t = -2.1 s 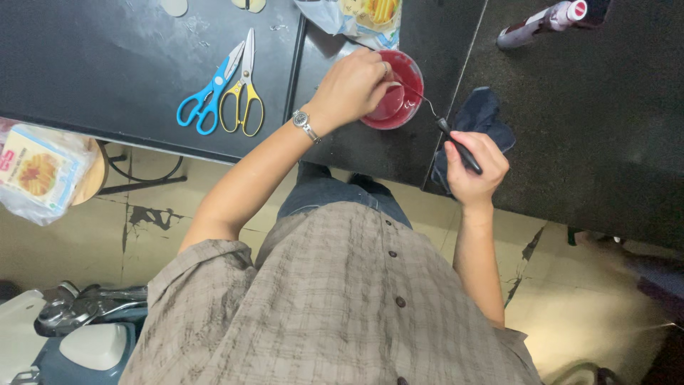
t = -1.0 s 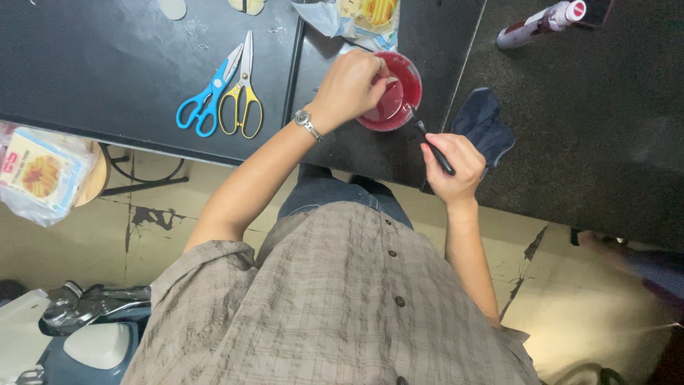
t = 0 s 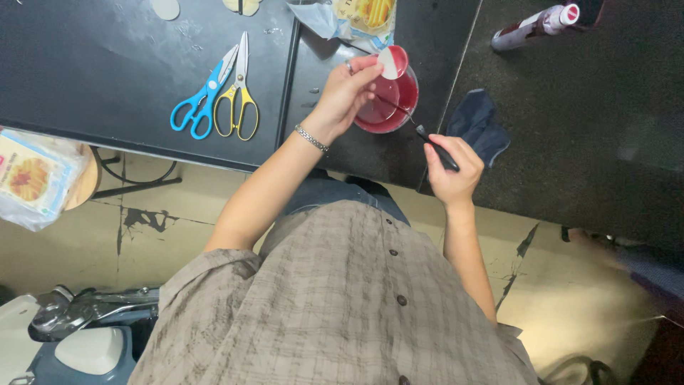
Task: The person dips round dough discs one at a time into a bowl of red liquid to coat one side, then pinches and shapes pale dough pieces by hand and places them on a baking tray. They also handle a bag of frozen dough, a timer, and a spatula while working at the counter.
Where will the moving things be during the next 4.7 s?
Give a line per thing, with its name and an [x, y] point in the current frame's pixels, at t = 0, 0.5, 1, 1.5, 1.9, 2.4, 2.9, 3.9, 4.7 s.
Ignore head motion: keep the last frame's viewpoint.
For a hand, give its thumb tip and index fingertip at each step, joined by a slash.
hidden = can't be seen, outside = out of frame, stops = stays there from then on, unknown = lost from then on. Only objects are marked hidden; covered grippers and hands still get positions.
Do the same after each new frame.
half-red round dough disc: [392, 62] [403, 54] [369, 56] [358, 52] [356, 45] [364, 36] [366, 30] [409, 36] outside
black-handled offset spatula: [415, 124] [440, 126] [462, 136] [425, 122] [448, 128] [425, 71] [408, 56] [385, 63] [385, 63]
left hand: [376, 69]/[380, 62] [386, 67]/[389, 60] [354, 68]/[356, 61] [345, 66]/[345, 60] [344, 58]/[345, 52] [348, 50]/[351, 44] [349, 44]/[352, 40] [389, 49]/[391, 44] outside
right hand: [429, 145]/[434, 138] [473, 130]/[471, 130] [499, 139]/[497, 138] [456, 141]/[451, 130] [476, 142]/[474, 132] [458, 96]/[453, 92] [443, 72]/[435, 80] [449, 142]/[468, 127] [451, 132]/[470, 118]

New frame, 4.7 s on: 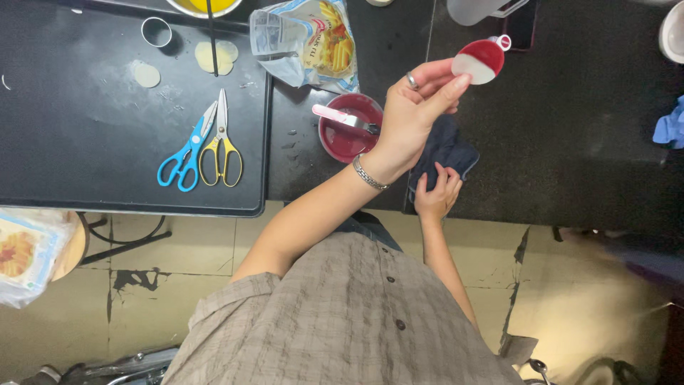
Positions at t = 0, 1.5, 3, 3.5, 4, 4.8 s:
half-red round dough disc: [478, 62] [438, 99] [71, 227] outside outside outside
left hand: [462, 84]/[464, 64] [425, 115]/[426, 105] [63, 237]/[70, 232] outside outside outside
right hand: [424, 170]/[437, 157] [425, 168]/[439, 155] [292, 181]/[290, 180] outside outside outside

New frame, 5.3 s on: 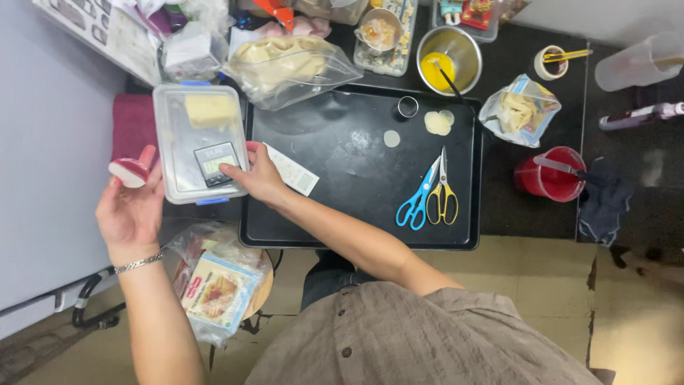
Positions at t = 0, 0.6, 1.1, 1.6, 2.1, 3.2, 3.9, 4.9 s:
half-red round dough disc: [128, 172] [258, 141] [420, 101] [527, 107] [569, 109] [448, 140] [173, 199] [279, 124]
clear lidded box with blue clips: [201, 142] [320, 78] [479, 75] [552, 87] [574, 87] [497, 83] [225, 170] [195, 151]
black digital timer: [218, 165] [354, 118] [502, 128] [555, 136] [572, 136] [511, 134] [249, 172] [194, 171]
right hand: [215, 159]/[236, 136] [359, 131]/[364, 100] [489, 137]/[487, 104] [530, 142]/[527, 111] [539, 139]/[532, 109] [472, 140]/[466, 104] [251, 168]/[254, 147] [288, 195]/[289, 173]

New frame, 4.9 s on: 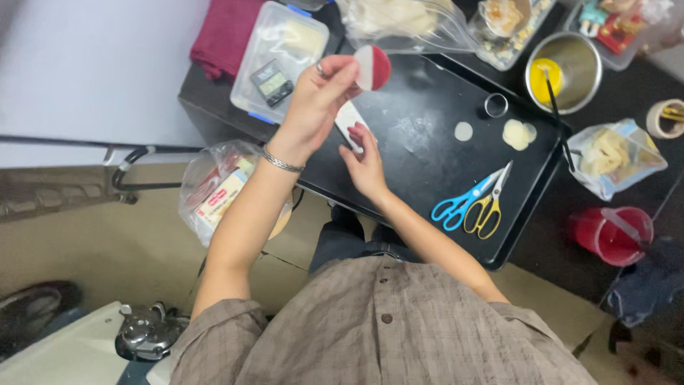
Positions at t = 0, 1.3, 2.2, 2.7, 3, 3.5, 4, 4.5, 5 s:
half-red round dough disc: [371, 67] outside outside outside outside outside outside [654, 246] [659, 249]
black-handled offset spatula: [641, 241] [641, 241] [641, 241] [641, 241] [641, 241] [641, 241] [641, 241] [642, 242] [672, 244]
white remote control: [352, 125] [458, 160] stops
left hand: [350, 70]/[356, 63] outside outside outside outside outside outside [645, 252]/[642, 239] [651, 255]/[648, 242]
right hand: [340, 147]/[350, 126] [602, 294]/[607, 282] [608, 297]/[610, 285] [606, 293]/[607, 282] [605, 290]/[605, 281] [604, 286]/[603, 278] [558, 282]/[554, 276] [667, 271]/outside [666, 269]/[666, 266]

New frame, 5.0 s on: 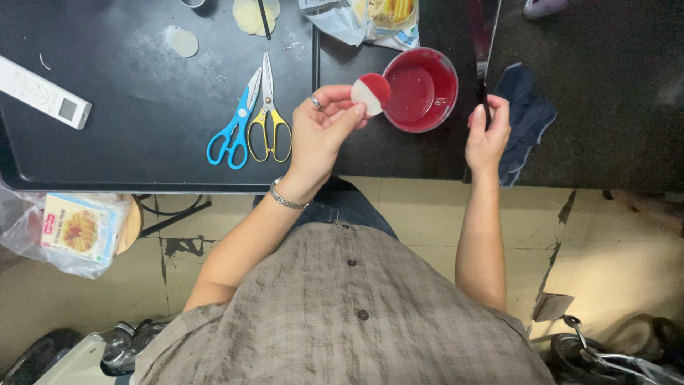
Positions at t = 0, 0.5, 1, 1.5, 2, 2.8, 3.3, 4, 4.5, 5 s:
half-red round dough disc: [371, 94] [409, 116] [413, 113] [392, 121] [385, 118] [376, 119] [386, 127] [372, 149] [373, 151] [331, 35]
black-handled offset spatula: [482, 71] [484, 78] [481, 91] [472, 108] [467, 110] [436, 83] stops
dark blue cloth: [520, 121] [520, 121] [520, 121] [520, 121] [520, 121] [520, 121] [520, 121] [520, 121] [520, 121] [501, 134]
left hand: [360, 107]/[359, 91] [389, 131]/[388, 113] [397, 123]/[396, 113] [382, 128]/[391, 117] [376, 133]/[377, 126] [362, 126]/[367, 123] [371, 140]/[376, 133] [352, 168]/[364, 160] [353, 167]/[365, 162] [322, 60]/[326, 46]
right hand: [480, 106]/[482, 102] [486, 110]/[485, 111] [482, 120]/[479, 122] [473, 134]/[469, 137] [469, 133]/[467, 137] [461, 105]/[465, 105] [466, 103]/[476, 96] [489, 140]/[513, 126] [485, 144]/[498, 137] [484, 143]/[498, 134]

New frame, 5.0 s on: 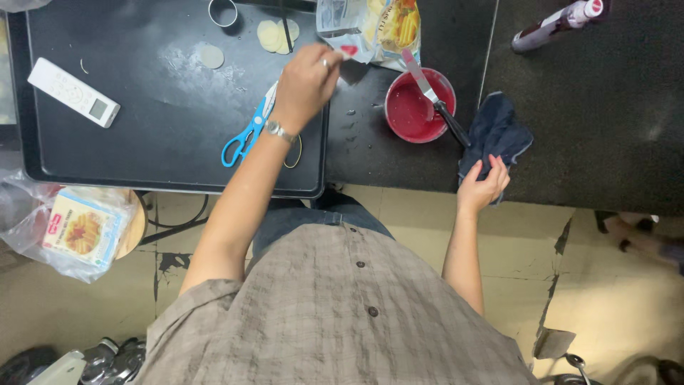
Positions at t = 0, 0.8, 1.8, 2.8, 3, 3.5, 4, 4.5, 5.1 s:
half-red round dough disc: [345, 51] [372, 16] [372, 16] [372, 16] [372, 16] hidden hidden hidden hidden
black-handled offset spatula: [434, 98] [434, 98] [435, 101] [506, 85] [474, 97] [511, 93] [479, 107] [461, 113] [497, 109]
plastic bowl of red liquid: [420, 105] [420, 105] [420, 105] [431, 108] [421, 117] [435, 116] [415, 123] [415, 129] [435, 126]
dark blue cloth: [496, 141] [477, 164] [509, 138] stops
left hand: [336, 71]/[341, 58] [456, 196]/[484, 172] [375, 170]/[375, 165] [396, 104]/[384, 109] [392, 109]/[383, 116] [394, 115]/[384, 121] [388, 117]/[377, 124] [388, 119]/[379, 129] [394, 124]/[385, 132]
right hand: [480, 157]/[493, 149] [498, 180]/[485, 167] [463, 125]/[454, 138] [504, 132]/[480, 132] [485, 133]/[464, 132] [507, 140]/[481, 147] [487, 142]/[461, 145] [476, 147]/[459, 141] [494, 153]/[473, 158]

